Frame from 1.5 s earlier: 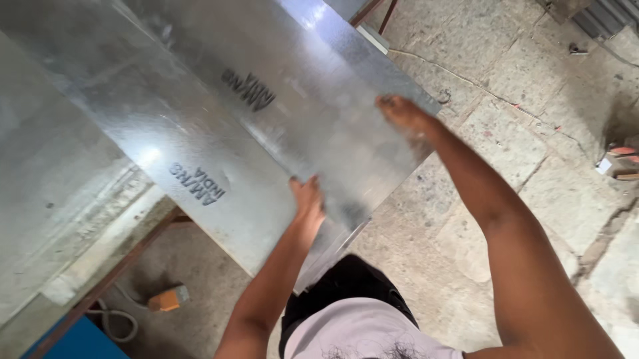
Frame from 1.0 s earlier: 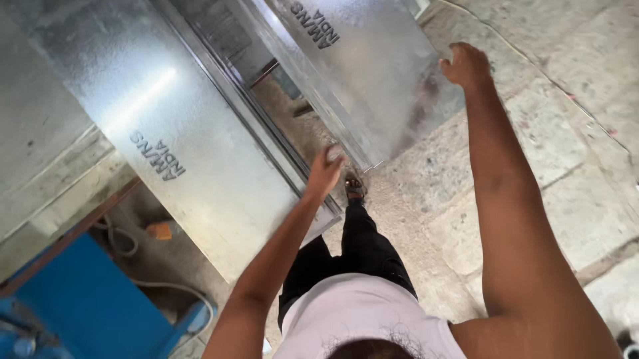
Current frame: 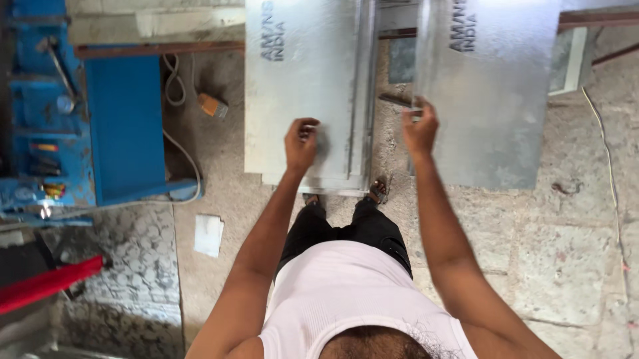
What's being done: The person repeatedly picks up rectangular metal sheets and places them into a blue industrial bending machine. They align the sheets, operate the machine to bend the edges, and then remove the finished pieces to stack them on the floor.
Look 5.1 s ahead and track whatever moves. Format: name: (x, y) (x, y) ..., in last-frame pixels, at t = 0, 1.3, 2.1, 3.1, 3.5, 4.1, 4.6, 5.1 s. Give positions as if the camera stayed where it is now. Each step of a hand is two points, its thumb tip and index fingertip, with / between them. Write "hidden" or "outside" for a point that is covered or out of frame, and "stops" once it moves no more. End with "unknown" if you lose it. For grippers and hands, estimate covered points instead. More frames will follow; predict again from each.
galvanized metal sheet: (300, 75) (273, 68) (96, 54) (8, 43) (3, 53) outside outside outside
left hand: (313, 130)/(315, 122) (278, 171)/(278, 170) (122, 165)/(125, 163) (73, 160)/(76, 162) (80, 165)/(91, 164) (49, 158)/(55, 160) (54, 149)/(60, 152) (42, 152)/(50, 153)
right hand: (405, 112)/(414, 99) (321, 129)/(337, 110) (168, 124)/(183, 126) (71, 126)/(83, 123) (67, 131)/(79, 134) (73, 110)/(82, 113) (47, 118)/(55, 120) (44, 114)/(55, 122)

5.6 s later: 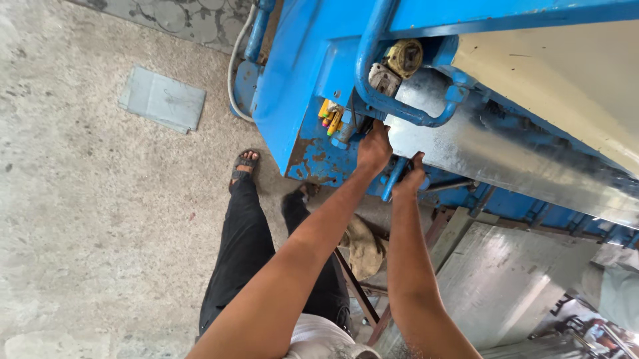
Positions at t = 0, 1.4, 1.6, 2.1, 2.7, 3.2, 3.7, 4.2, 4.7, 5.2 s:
galvanized metal sheet: (499, 150) (448, 134) (442, 123) (469, 125) (501, 143) (506, 154) (487, 157) (432, 261) outside outside
left hand: (388, 129)/(382, 126) (377, 118)/(369, 105) (377, 114)/(368, 102) (395, 124)/(381, 114) (406, 150)/(390, 140) (409, 164)/(400, 149) (382, 183)/(370, 181) (327, 305)/(319, 308) outside outside
right hand: (423, 153)/(405, 151) (411, 151)/(400, 156) (417, 171)/(413, 166) (398, 237)/(395, 229) (401, 232)/(397, 226) (389, 261)/(384, 256) (372, 254)/(369, 241) (353, 303)/(351, 296) outside outside

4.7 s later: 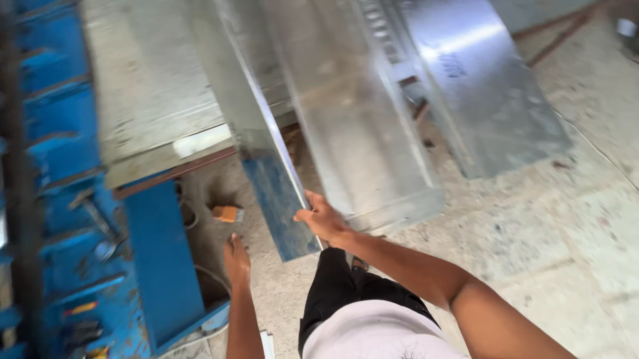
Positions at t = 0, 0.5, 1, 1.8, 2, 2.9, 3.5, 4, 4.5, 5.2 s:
galvanized metal sheet: (255, 130) (386, 88) (480, 84) (470, 86) (467, 77) (465, 57) stops
galvanized metal sheet: (344, 105) (344, 105) (344, 105) (344, 105) (344, 105) (358, 144) (331, 137) (264, 134) (251, 153) (198, 164)
left hand: (234, 234)/(240, 236) (371, 157)/(368, 159) (489, 131)/(469, 137) (496, 170)/(489, 167) (488, 168)/(482, 165) (332, 211)/(322, 208) (312, 203)/(301, 197) (268, 219)/(273, 219) (224, 236)/(230, 243) (159, 269)/(176, 275)
right hand: (296, 216)/(290, 202) (493, 115)/(484, 123) (583, 104)/(585, 115) (524, 102)/(549, 99) (522, 105)/(549, 97) (407, 149)/(412, 144) (367, 158)/(367, 152) (256, 193)/(269, 188) (269, 210)/(279, 189) (232, 227)/(243, 225)

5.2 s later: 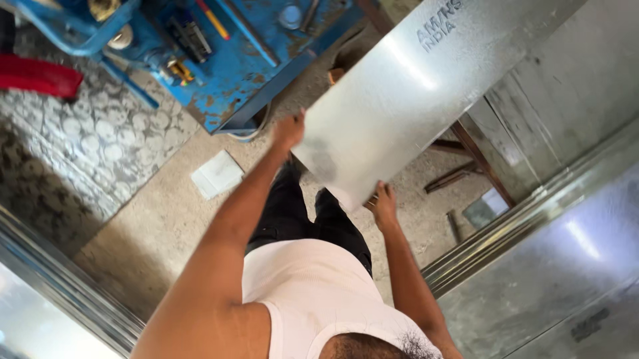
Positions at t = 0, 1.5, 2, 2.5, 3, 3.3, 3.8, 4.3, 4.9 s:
galvanized metal sheet: (424, 85) outside outside outside outside outside outside outside outside
left hand: (304, 110)/(298, 123) (209, 32)/(216, 38) (212, 31)/(212, 36) (207, 24)/(211, 28) (204, 22)/(212, 28) (208, 24)/(215, 29) (203, 28)/(203, 31) (201, 28)/(198, 30) (198, 35)/(202, 41)
right hand: (380, 180)/(378, 179) (306, 103)/(308, 105) (302, 83)/(302, 93) (251, 1)/(251, 12) outside/(245, 5) (247, 2)/(247, 9) (257, 10)/(257, 13) (259, 13)/(262, 14) (244, 10)/(253, 13)

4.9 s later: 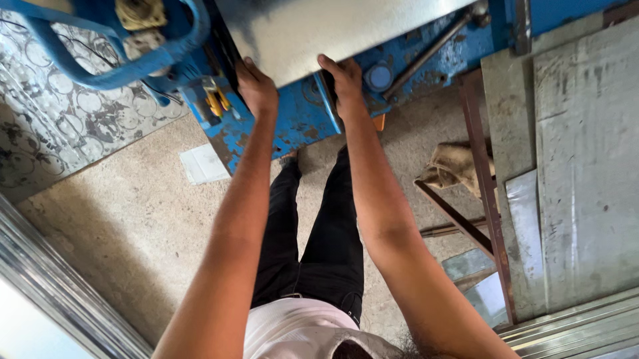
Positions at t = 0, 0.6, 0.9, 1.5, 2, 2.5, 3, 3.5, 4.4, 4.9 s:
galvanized metal sheet: (334, 25) (339, 22) (337, 23) (341, 21) (337, 21) (366, 1) outside outside (487, 133) outside
left hand: (248, 58)/(250, 62) (244, 60)/(245, 62) (243, 60)/(246, 63) (244, 62)/(248, 64) (244, 63)/(249, 68) (241, 65)/(240, 67) (246, 55)/(240, 55) (252, 54)/(248, 54) (301, 141)/(287, 115) (403, 288)/(393, 271)
right hand: (322, 58)/(328, 59) (319, 57)/(329, 61) (319, 57)/(330, 63) (321, 57)/(331, 63) (321, 57)/(328, 61) (317, 63)/(319, 59) (320, 61)/(321, 58) (320, 60)/(323, 65) (373, 201)/(375, 189) outside

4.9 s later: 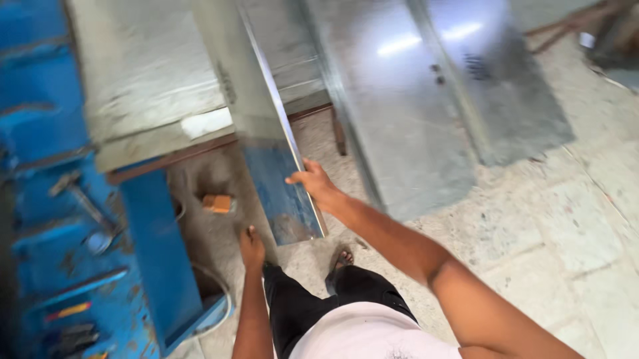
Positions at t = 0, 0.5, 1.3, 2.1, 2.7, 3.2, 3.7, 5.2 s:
galvanized metal sheet: (260, 120) (353, 64) (474, 75) (481, 82) (473, 99) (483, 95) (476, 34) (476, 34)
galvanized metal sheet: (394, 100) (394, 100) (394, 100) (394, 100) (394, 100) (394, 100) (394, 100) (283, 146)
left hand: (252, 223)/(254, 225) (350, 149)/(349, 150) (515, 130)/(486, 114) (512, 157)/(505, 153) (506, 165)/(497, 163) (528, 168)/(521, 168) (448, 195)/(441, 191) (289, 254)/(293, 250)
right hand: (289, 178)/(284, 164) (448, 117)/(454, 109) (583, 92)/(584, 97) (602, 132)/(578, 134) (568, 131)/(544, 134) (567, 136)/(542, 141) (497, 132)/(493, 134) (335, 195)/(337, 202)

